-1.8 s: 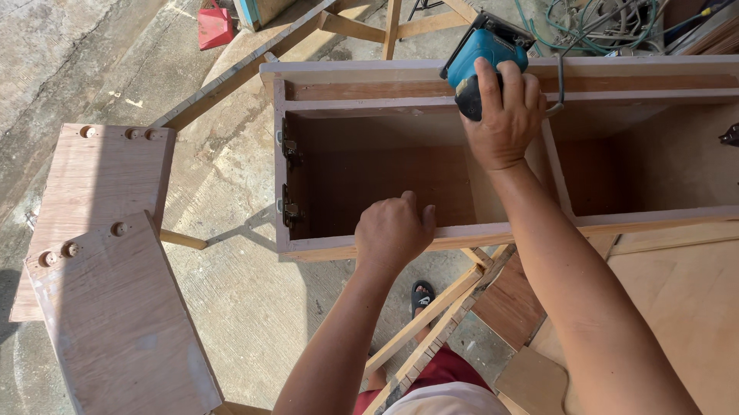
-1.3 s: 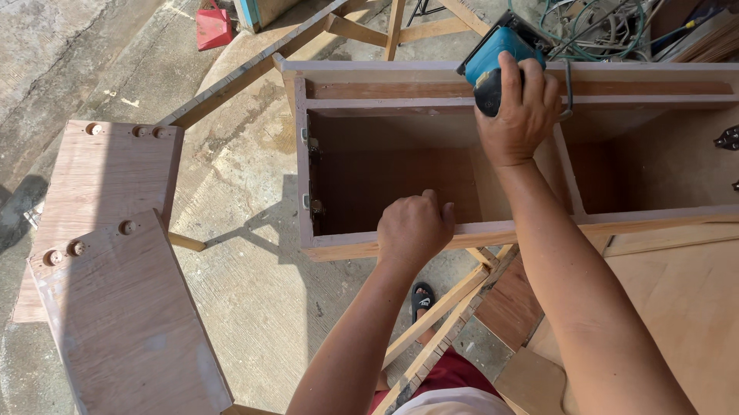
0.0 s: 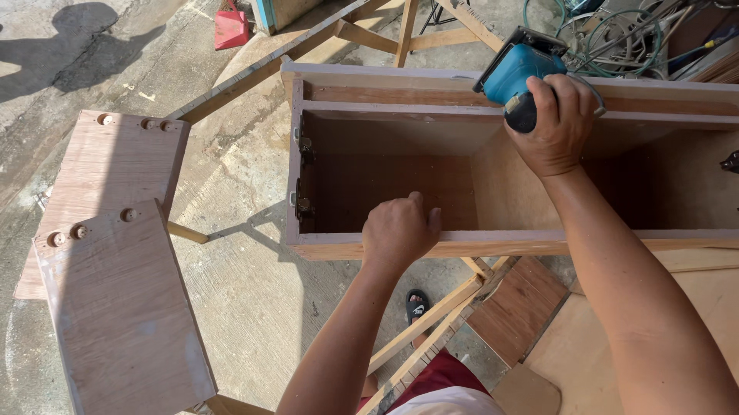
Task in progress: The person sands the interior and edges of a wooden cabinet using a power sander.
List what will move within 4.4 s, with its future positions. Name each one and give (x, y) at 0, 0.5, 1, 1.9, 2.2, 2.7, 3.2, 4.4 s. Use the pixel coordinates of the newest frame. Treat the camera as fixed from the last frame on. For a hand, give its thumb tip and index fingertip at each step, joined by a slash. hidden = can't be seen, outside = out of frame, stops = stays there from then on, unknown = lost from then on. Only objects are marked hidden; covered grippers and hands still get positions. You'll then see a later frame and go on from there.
teal and black power sander: (521, 76) (488, 60) (582, 4) (673, 26) (665, 37) (576, 79) (515, 69) (520, 72)
left hand: (433, 211)/(412, 225) (431, 206)/(414, 212) (426, 190)/(421, 199) (626, 141)/(596, 92) (654, 141)/(617, 95) (595, 224)/(585, 212) (557, 219)/(537, 232) (557, 206)/(549, 218)
right hand: (518, 97)/(530, 78) (476, 95)/(477, 64) (559, 42)/outside outside/(676, 4) outside (590, 78)/(563, 35) (528, 76)/(496, 41) (539, 74)/(508, 51)

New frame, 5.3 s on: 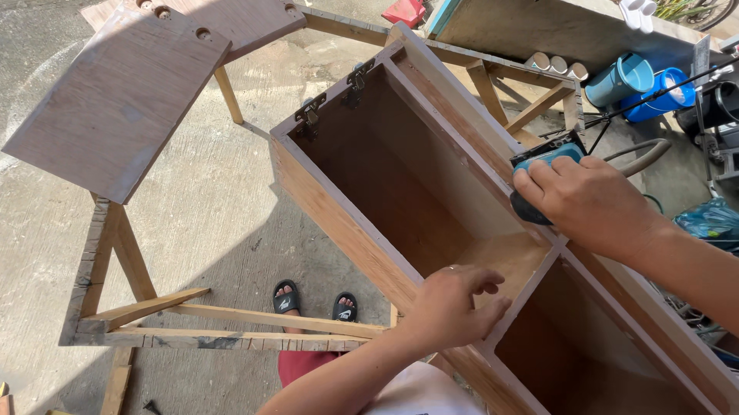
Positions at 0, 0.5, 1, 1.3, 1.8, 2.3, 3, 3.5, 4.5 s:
teal and black power sander: (546, 168) (563, 177) (551, 172) (547, 168) (549, 182) (546, 179) (544, 170) stops
left hand: (500, 292)/(492, 288) (523, 171)/(554, 203) (526, 170)/(541, 198) (523, 168)/(530, 199) (539, 168)/(536, 208) (534, 161)/(536, 201) (534, 156)/(539, 196) (538, 159)/(542, 199) (539, 161)/(542, 198)
right hand: (560, 187)/(528, 178) (544, 195)/(535, 181) (530, 194)/(524, 183) (526, 210)/(508, 161) (529, 232)/(563, 236) (493, 190)/(550, 191) (498, 184)/(547, 184) (502, 189)/(547, 188) (503, 193)/(547, 191)

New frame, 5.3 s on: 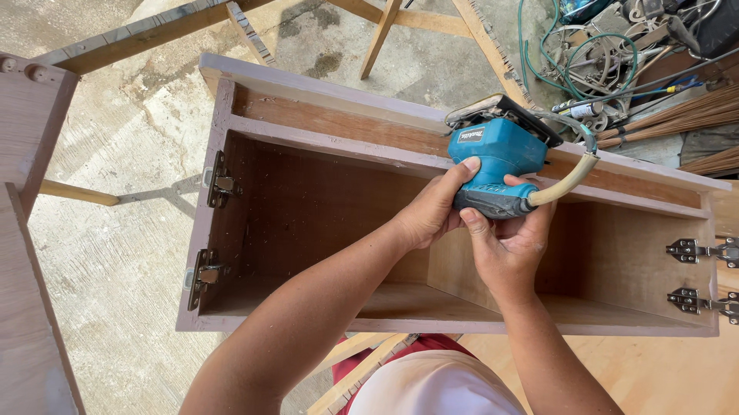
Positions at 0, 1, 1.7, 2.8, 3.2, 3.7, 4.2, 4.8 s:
teal and black power sander: (498, 156) (483, 152) (444, 139) (305, 114) (264, 109) (252, 103) (372, 133) (310, 113)
left hand: (481, 156)/(496, 174) (470, 154)/(490, 172) (422, 134)/(446, 155) (280, 114)/(323, 123) (217, 116)/(284, 107) (201, 117)/(269, 109) (335, 138)/(380, 149) (276, 113)/(324, 148)
right hand: (468, 205)/(509, 179) (473, 205)/(503, 174) (420, 196)/(457, 158) (276, 181)/(316, 133) (240, 173)/(283, 128) (219, 174)/(262, 132) (352, 188)/(396, 150) (296, 154)/(336, 110)

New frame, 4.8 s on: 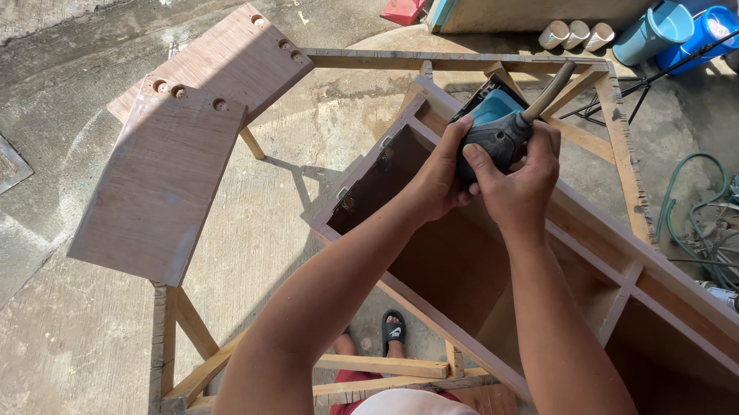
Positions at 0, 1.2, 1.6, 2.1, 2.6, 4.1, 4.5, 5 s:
teal and black power sander: (494, 124) (462, 48) (465, 61) (575, 141) (694, 234) outside outside outside
left hand: (476, 114)/(485, 155) (444, 6)/(454, 67) (445, 22)/(454, 83) (562, 110)/(571, 169) (679, 202)/(680, 257) outside outside outside
right hand: (470, 146)/(513, 130) (453, 22)/(471, 24) (453, 36)/(467, 35) (565, 126)/(580, 118) (695, 226)/(705, 217) outside outside outside

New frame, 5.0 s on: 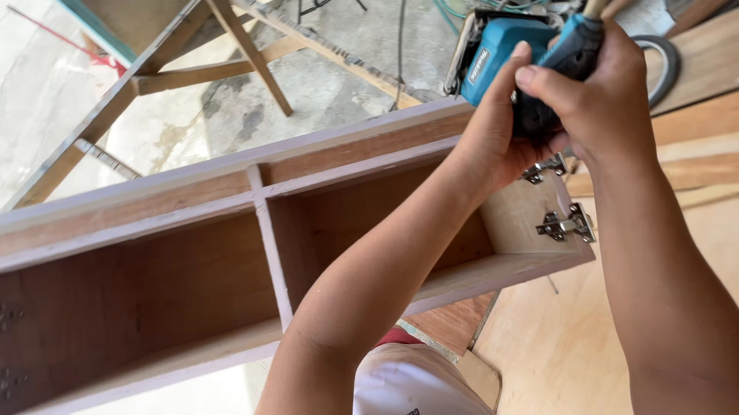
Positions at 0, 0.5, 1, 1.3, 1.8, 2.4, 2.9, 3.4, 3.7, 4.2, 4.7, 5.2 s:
teal and black power sander: (520, 69) (375, 121) (299, 195) (252, 228) (364, 150) (308, 217) (266, 222) (238, 228) (232, 228) (219, 237) (217, 242) (215, 236)
left hand: (517, 47)/(555, 85) (389, 131)/(417, 138) (278, 221)/(319, 252) (209, 282)/(283, 339) (189, 297)/(190, 287) (255, 315)/(247, 329) (241, 334)/(236, 347) (233, 337)/(232, 350) stops
right hand: (523, 73)/(553, 54) (421, 180)/(444, 114) (361, 216)/(294, 192) (314, 224)/(283, 203) (388, 149)/(354, 90) (328, 214)/(285, 160) (297, 231)/(240, 191) (262, 243)/(216, 200) (245, 250)/(220, 195) (232, 252)/(188, 188) (219, 250)/(187, 192) (219, 252)/(195, 194)

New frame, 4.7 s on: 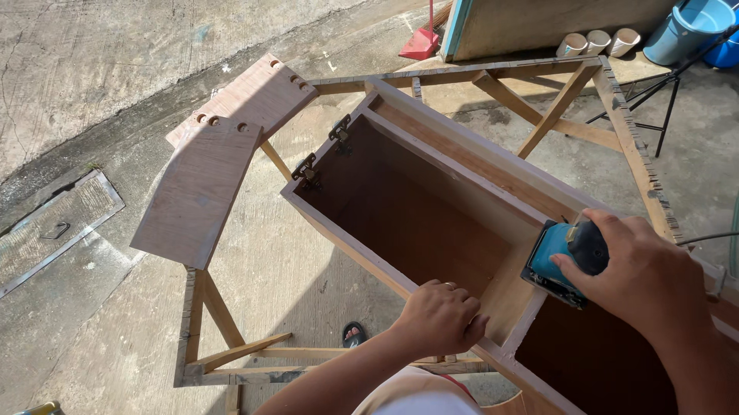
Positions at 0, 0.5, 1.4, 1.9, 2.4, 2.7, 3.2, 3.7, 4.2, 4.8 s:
teal and black power sander: (566, 257) (574, 254) (603, 257) (618, 265) (603, 256) (593, 245) (574, 243) (556, 236) (553, 236) (520, 213)
left hand: (485, 316)/(461, 321) (486, 317)/(464, 321) (491, 318)/(469, 320) (492, 318)/(469, 321) (490, 315)/(470, 320) (492, 315)/(468, 320) (491, 316)/(468, 319) (489, 316)/(466, 318) (425, 247)/(416, 235) (417, 241)/(409, 230)
right hand: (561, 263)/(591, 211) (566, 266)/(595, 218) (596, 272)/(625, 227) (613, 282)/(636, 235) (599, 271)/(619, 226) (588, 263)/(608, 216) (567, 257)/(586, 210) (550, 249)/(568, 204) (549, 244)/(565, 200) (517, 220)/(527, 177)

